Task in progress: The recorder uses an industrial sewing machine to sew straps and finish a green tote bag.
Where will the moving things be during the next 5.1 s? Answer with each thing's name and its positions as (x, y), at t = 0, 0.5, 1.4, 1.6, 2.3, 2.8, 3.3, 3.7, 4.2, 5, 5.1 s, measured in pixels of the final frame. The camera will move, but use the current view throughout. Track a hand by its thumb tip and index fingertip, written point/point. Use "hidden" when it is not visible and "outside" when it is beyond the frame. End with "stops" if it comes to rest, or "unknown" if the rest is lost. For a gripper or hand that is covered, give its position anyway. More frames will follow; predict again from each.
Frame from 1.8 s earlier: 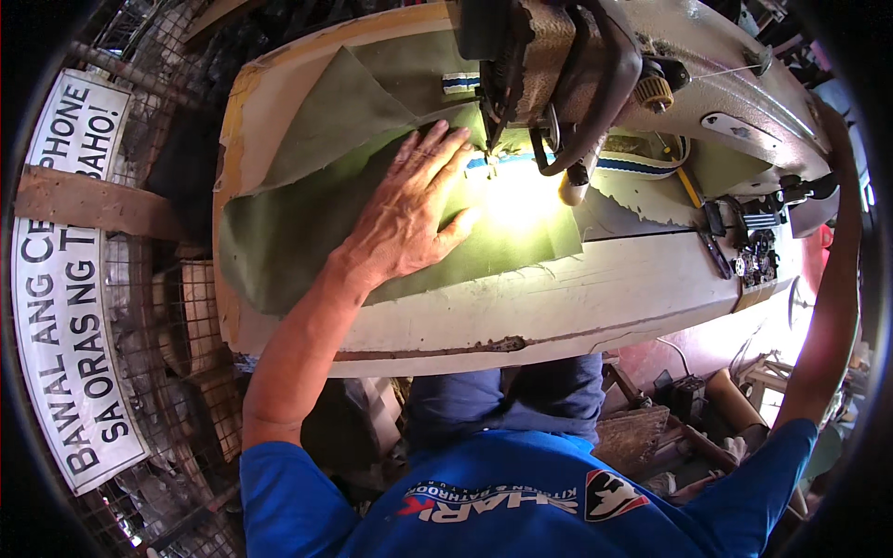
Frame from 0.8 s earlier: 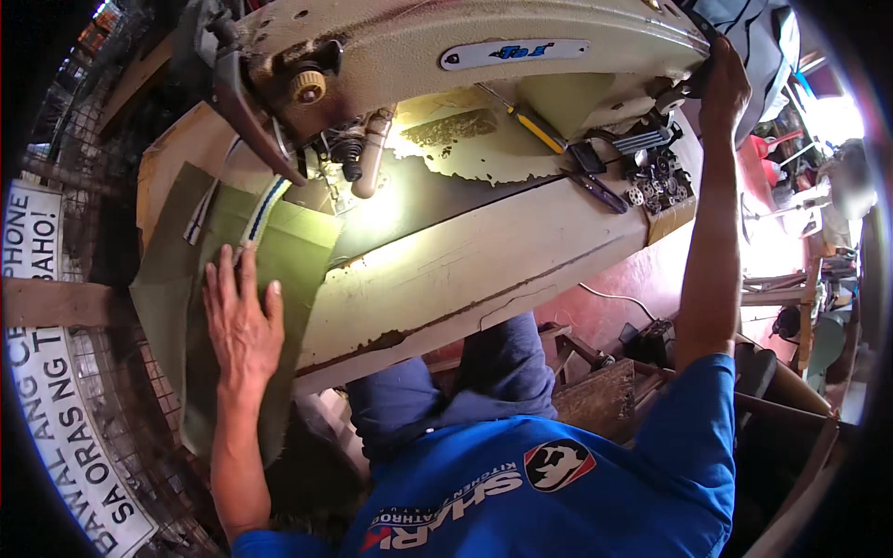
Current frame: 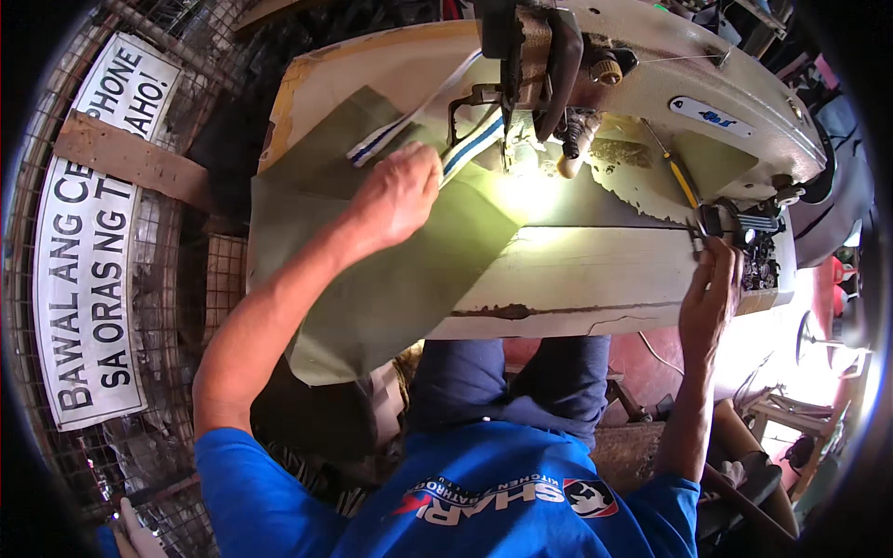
green tote bag with striped strap: (370, 244) (381, 248) (377, 243) (375, 236) (375, 236) (375, 236) (375, 236) (375, 236) (367, 231) (339, 224) (332, 226)
dark thread snips: (699, 246) (482, 207) (457, 191) (448, 194) (425, 168) (401, 146) (401, 155) (402, 157) (393, 144) (624, 225) (623, 224)
left hand: (437, 172)/(430, 174) (453, 172)/(441, 170) (425, 173)/(436, 167) (421, 155)/(435, 147) (350, 112)/(355, 113) (350, 109)/(355, 108) (341, 127)/(351, 108) (363, 145)/(370, 141) (367, 139)/(368, 131) (439, 208)/(408, 167) (422, 201)/(397, 164)
right hand: (714, 254)/(716, 235) (472, 214)/(489, 199) (453, 197)/(472, 187) (451, 202)/(466, 192) (410, 172)/(428, 154) (396, 156)/(412, 141) (398, 165)/(414, 153) (398, 167)/(415, 153) (388, 151)/(401, 136) (617, 226)/(634, 214) (616, 226)/(634, 213)

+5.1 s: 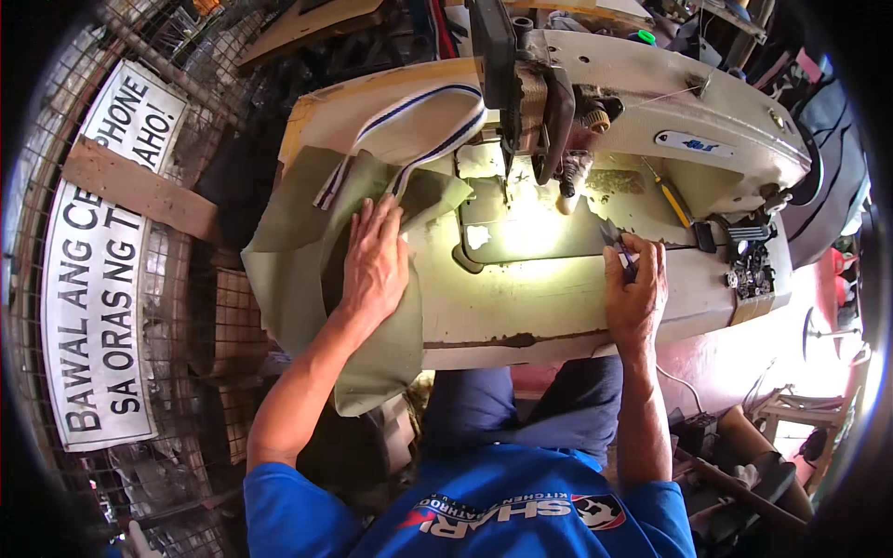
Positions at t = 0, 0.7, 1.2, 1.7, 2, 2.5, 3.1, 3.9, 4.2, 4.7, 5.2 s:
green tote bag with striped strap: (346, 265) (362, 278) (362, 280) (362, 278) (316, 264) (364, 307) (395, 303) (387, 295) stops
dark thread snips: (619, 250) (419, 255) (406, 242) (390, 290) (501, 321) (429, 321) (448, 332) (449, 254) (437, 241) (442, 255) (424, 249)
left hand: (430, 239)/(405, 204) (319, 231)/(360, 228) (323, 236)/(359, 231) (323, 239)/(356, 234) (219, 255)/(254, 225) (260, 256)/(255, 241) (412, 232)/(432, 209) (409, 237)/(413, 225) (412, 240)/(418, 227) (354, 223)/(355, 201) (394, 262)/(399, 244)
right hand: (613, 252)/(629, 238) (415, 262)/(426, 253) (401, 251)/(419, 236) (405, 308)/(414, 281) (459, 347)/(486, 290) (436, 324)/(429, 278) (465, 343)/(460, 293) (447, 268)/(464, 248) (437, 252)/(453, 242) (441, 269)/(457, 254) (429, 261)/(439, 249)

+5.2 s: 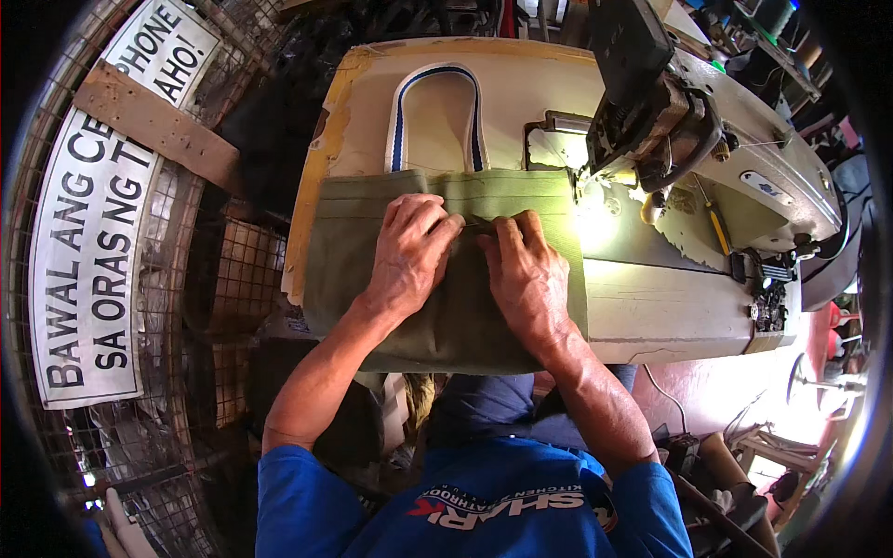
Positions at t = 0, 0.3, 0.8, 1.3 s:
dark thread snips: (484, 229) (509, 233) (440, 244) (449, 287)
left hand: (448, 238)/(458, 219) (366, 191)/(371, 184) (361, 214)/(366, 205) (332, 213)/(338, 206)
right hand: (487, 242)/(501, 231) (508, 246)/(526, 235) (439, 258)/(455, 235) (446, 294)/(456, 271)

